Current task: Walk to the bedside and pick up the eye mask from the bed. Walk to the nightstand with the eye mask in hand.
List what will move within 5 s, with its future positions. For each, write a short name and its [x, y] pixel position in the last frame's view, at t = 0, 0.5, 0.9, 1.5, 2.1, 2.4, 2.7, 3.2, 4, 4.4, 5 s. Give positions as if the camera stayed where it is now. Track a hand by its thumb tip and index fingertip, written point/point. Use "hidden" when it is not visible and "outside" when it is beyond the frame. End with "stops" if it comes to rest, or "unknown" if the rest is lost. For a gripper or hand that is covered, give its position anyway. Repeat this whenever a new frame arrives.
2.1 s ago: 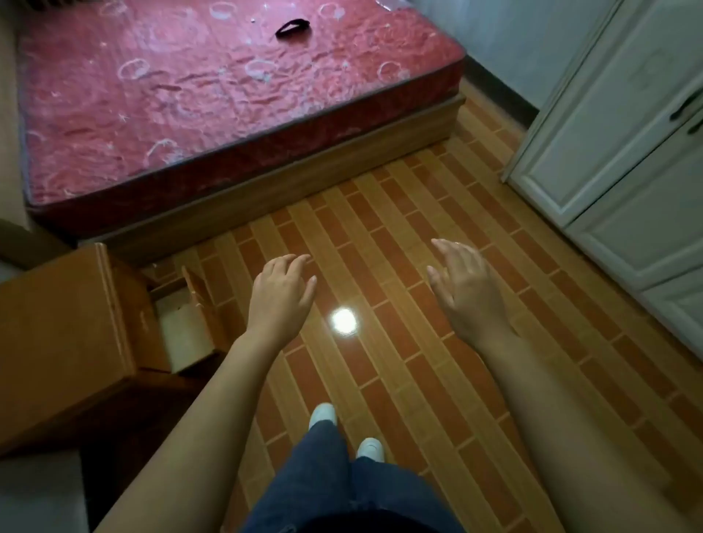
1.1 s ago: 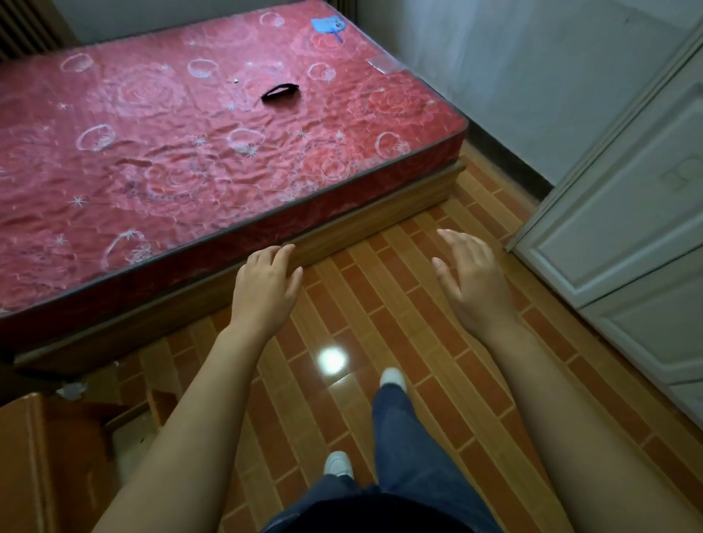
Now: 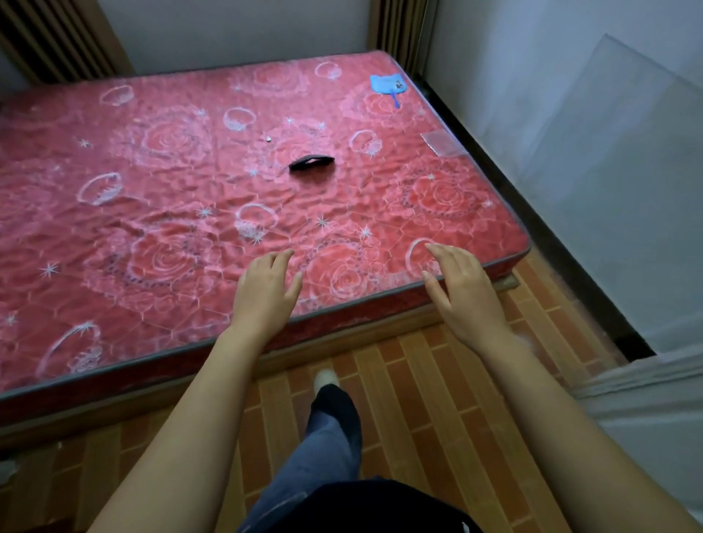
black eye mask: [312, 163] [312, 163] [312, 163] [312, 163] [312, 163] [312, 163] [312, 163] [309, 163] [327, 180] [328, 177] [330, 132]
left hand: [299, 273]/[289, 249] [289, 187]/[284, 170] [258, 185]/[250, 170] [298, 190]/[289, 182] [310, 215]/[296, 200] [319, 214]/[298, 201] [319, 217]/[299, 204] [319, 218]/[299, 205] [313, 215]/[298, 204] [309, 176]/[312, 184] [325, 127]/[318, 124]
right hand: [426, 275]/[429, 248] [375, 176]/[378, 159] [328, 165]/[324, 150] [340, 175]/[336, 165] [337, 204]/[334, 194] [330, 194]/[327, 183] [323, 171]/[326, 174] [321, 164]/[319, 167] [339, 188]/[337, 184] [343, 183]/[339, 181] [345, 132]/[342, 133]

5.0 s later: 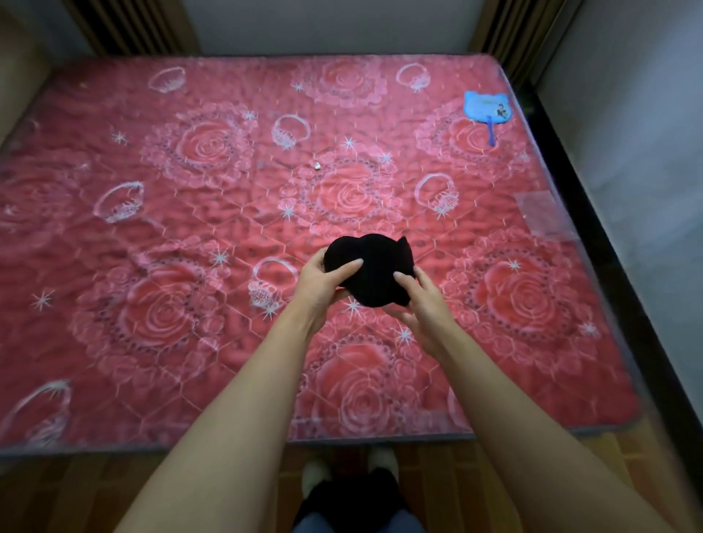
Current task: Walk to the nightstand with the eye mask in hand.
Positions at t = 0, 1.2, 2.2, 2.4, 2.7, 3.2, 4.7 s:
black eye mask: [371, 268] [385, 231] [260, 266] [185, 297] [74, 374] outside outside
left hand: [364, 264]/[356, 250] [305, 233]/[300, 233] [154, 309]/[175, 306] [115, 363]/[121, 373] [42, 485]/[28, 504] outside unknown
right hand: [394, 274]/[392, 263] [395, 226]/[384, 214] [260, 262]/[252, 256] [182, 293]/[180, 284] [75, 367]/[63, 369] outside outside

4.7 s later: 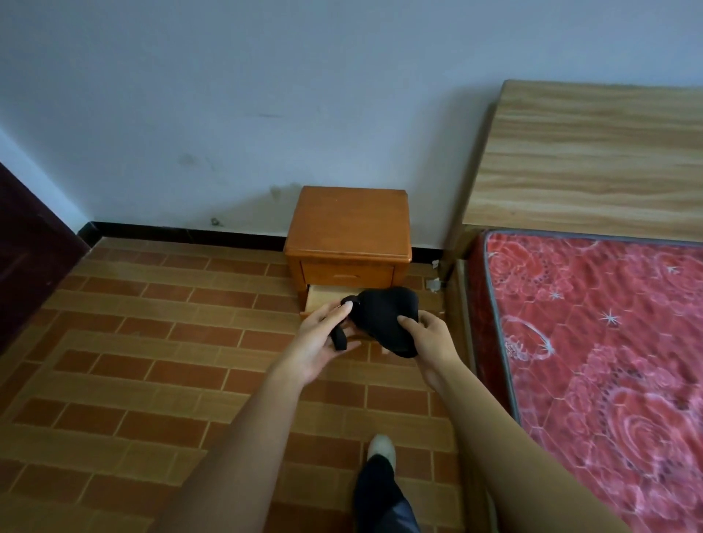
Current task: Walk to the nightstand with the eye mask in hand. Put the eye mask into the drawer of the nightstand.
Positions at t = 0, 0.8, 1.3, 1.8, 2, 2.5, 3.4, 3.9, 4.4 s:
black eye mask: [386, 316] [379, 216] [364, 243] [365, 288] [363, 292] [366, 291] [347, 301] stops
left hand: [354, 308]/[356, 301] [355, 222]/[355, 217] [346, 247]/[345, 244] [347, 293]/[344, 287] [345, 292]/[341, 282] [338, 263]/[334, 242] [334, 259]/[334, 244] stops
right hand: [398, 315]/[395, 312] [389, 230]/[394, 226] [373, 256]/[377, 250] [373, 298]/[377, 293] [371, 302]/[374, 296] [374, 300]/[377, 295] [356, 305]/[359, 304] [357, 307]/[359, 306] [362, 302]/[360, 298]

